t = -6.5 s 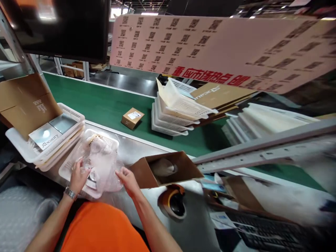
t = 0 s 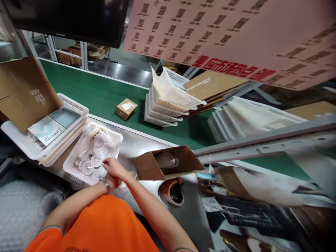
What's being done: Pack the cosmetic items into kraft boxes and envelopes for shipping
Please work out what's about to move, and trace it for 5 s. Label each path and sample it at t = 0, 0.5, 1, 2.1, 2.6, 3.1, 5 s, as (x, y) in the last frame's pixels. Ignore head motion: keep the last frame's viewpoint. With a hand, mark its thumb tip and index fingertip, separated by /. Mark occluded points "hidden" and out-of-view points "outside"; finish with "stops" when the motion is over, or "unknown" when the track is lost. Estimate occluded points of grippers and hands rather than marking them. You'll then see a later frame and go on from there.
bubble wrap bag: hidden hidden (121, 181) (122, 185) (125, 180) (125, 179) (168, 160)
orange jar with white lid: (87, 167) (83, 166) (112, 159) (125, 180) (126, 178) (125, 176) hidden
right hand: (105, 167)/(102, 164) (87, 172)/(85, 158) (110, 167)/(114, 157) (126, 181)/(129, 174) (128, 179)/(130, 173) (124, 184)/(127, 172) (161, 153)/(162, 155)

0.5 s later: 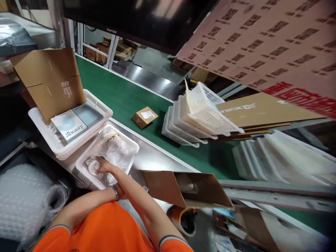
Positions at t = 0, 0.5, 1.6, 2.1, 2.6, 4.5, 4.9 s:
bubble wrap bag: hidden (130, 191) (131, 197) (135, 192) (135, 190) (187, 183) (184, 179)
orange jar with white lid: (94, 167) (132, 170) (138, 194) (140, 192) (139, 190) hidden hidden
right hand: (97, 174)/(95, 158) (128, 178)/(131, 167) (138, 194)/(140, 187) (141, 192)/(142, 186) (135, 197)/(139, 184) (182, 173)/(182, 176) (175, 184)/(170, 173)

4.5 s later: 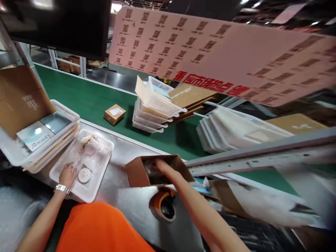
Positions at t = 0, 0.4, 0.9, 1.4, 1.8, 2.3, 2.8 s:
bubble wrap bag: (72, 162) (71, 161) (63, 165) (46, 175) (51, 168) (60, 169) (68, 170)
clear plastic pouch with gold logo strip: (90, 144) (90, 144) (90, 144) (90, 144) (87, 145) (89, 156) (92, 164)
left hand: (75, 168)/(74, 163) (68, 160)/(66, 155) (58, 164)/(57, 168) (48, 177)/(47, 171) (56, 176)/(59, 172) unknown
right hand: (150, 161)/(150, 164) (137, 171)/(134, 162) (78, 184)/(78, 171) (83, 169)/(88, 152) (86, 157)/(84, 141) (95, 159)/(92, 155) (100, 162)/(97, 159)

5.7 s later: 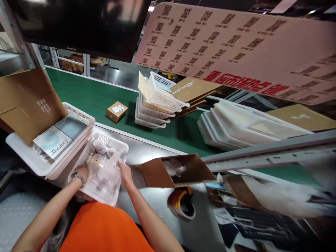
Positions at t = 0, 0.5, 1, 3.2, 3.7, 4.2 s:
orange jar with white lid: (111, 153) (111, 153) (111, 153) (136, 165) (149, 195) (155, 202)
bubble wrap bag: (105, 174) (105, 176) (100, 173) (108, 177) (132, 183) (153, 200)
left hand: (86, 174)/(86, 168) (101, 167)/(98, 164) (89, 164)/(86, 162) (103, 170)/(101, 168) (131, 177)/(128, 178) (149, 189)/(147, 189)

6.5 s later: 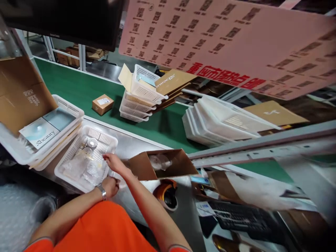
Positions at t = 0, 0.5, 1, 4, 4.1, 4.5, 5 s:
orange jar with white lid: (93, 170) (101, 161) (108, 152) hidden hidden hidden hidden
orange jar with white lid: (92, 143) (92, 143) (92, 143) hidden (96, 143) (129, 177) (126, 181)
bubble wrap bag: (115, 179) (115, 181) (120, 178) hidden hidden (119, 179) (124, 184)
left hand: (117, 186)/(120, 186) (117, 191)/(117, 188) (116, 181)/(117, 179) unknown
right hand: (110, 157)/(109, 160) (94, 176)/(92, 164) (109, 154)/(110, 152) unknown

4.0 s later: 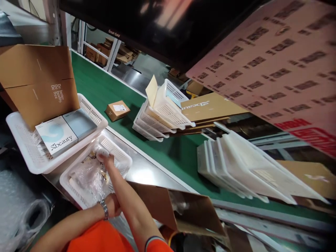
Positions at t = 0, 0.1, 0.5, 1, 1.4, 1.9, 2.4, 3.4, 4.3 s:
orange jar with white lid: hidden (108, 155) (144, 215) (137, 216) (132, 213) (133, 211) hidden hidden hidden
bubble wrap bag: hidden hidden (125, 205) (131, 215) (129, 211) (130, 209) (143, 222) (214, 231) (184, 223)

